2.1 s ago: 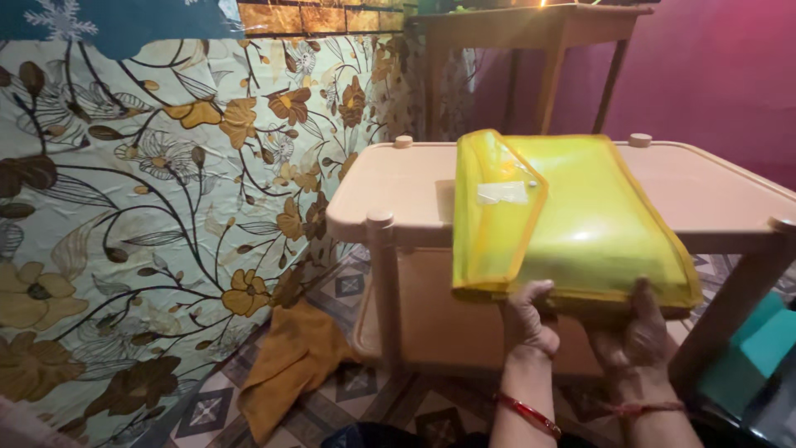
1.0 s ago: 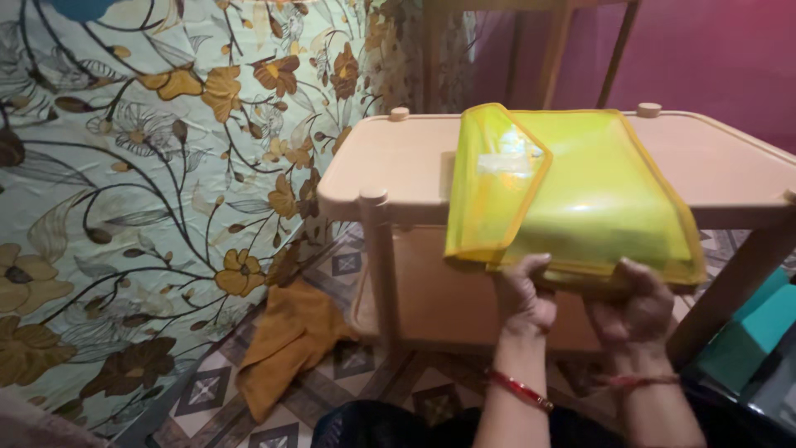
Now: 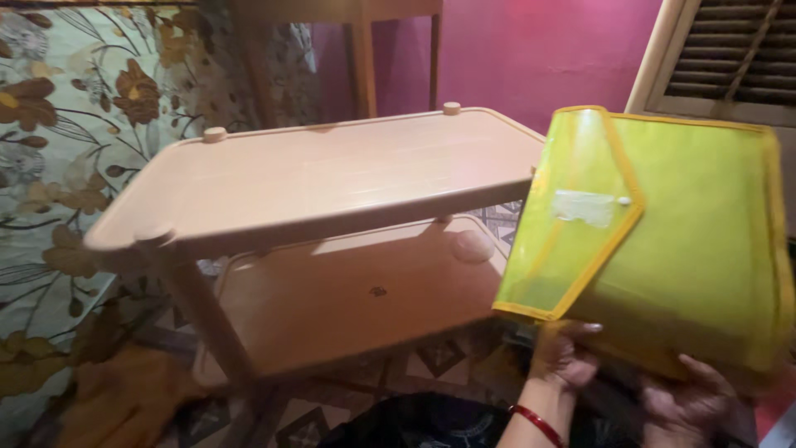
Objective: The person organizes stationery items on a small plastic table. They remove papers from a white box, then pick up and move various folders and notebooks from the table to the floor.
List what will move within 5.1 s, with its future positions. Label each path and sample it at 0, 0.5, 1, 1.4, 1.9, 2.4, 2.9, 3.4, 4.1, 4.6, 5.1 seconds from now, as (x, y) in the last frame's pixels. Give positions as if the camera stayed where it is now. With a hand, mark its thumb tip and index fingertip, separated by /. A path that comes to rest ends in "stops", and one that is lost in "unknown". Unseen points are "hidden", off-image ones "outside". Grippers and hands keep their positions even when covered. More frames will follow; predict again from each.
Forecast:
yellow plastic folder stacked on a dark folder: (653, 243) (673, 312) (704, 344) (712, 347) (703, 343) (657, 358) stops
left hand: (594, 319)/(594, 285) (613, 328)/(593, 306) (629, 337)/(593, 322) (611, 330)/(582, 315) (604, 315)/(576, 298) (580, 306)/(556, 287) (570, 302)/(543, 282) (516, 286)/(491, 269) (422, 260)/(417, 250) (439, 286)/(433, 271) (429, 276)/(419, 253)
right hand: (687, 360)/(681, 334) (710, 387)/(692, 367) (715, 385)/(708, 372) (714, 380)/(704, 367) (700, 348)/(673, 335) (639, 313)/(624, 314) (597, 303)/(586, 298) (544, 292)/(534, 289) (451, 263)/(442, 262) (478, 288)/(466, 282) (462, 277)/(450, 262)

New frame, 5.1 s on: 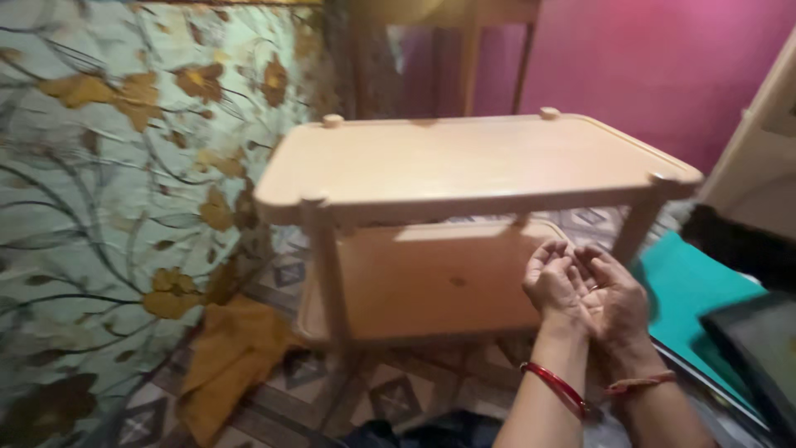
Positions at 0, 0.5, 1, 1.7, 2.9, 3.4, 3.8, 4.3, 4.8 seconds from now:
orange cloth: (234, 358) (234, 358) (234, 358) (234, 358) (234, 358) (234, 358) (234, 358) (234, 358) (218, 344)
left hand: (563, 257)/(552, 238) (439, 163)/(421, 148) (418, 191)/(406, 184) (434, 195)/(424, 185) (437, 181)/(426, 176) (387, 184)/(381, 178) (288, 243)/(278, 234) (249, 321)/(244, 317) (233, 323)/(231, 317)
right hand: (598, 260)/(585, 247) (443, 167)/(441, 161) (420, 186)/(417, 188) (427, 199)/(428, 184) (445, 192)/(442, 183) (382, 189)/(386, 176) (261, 251)/(254, 238) (229, 326)/(232, 325) (214, 334)/(213, 333)

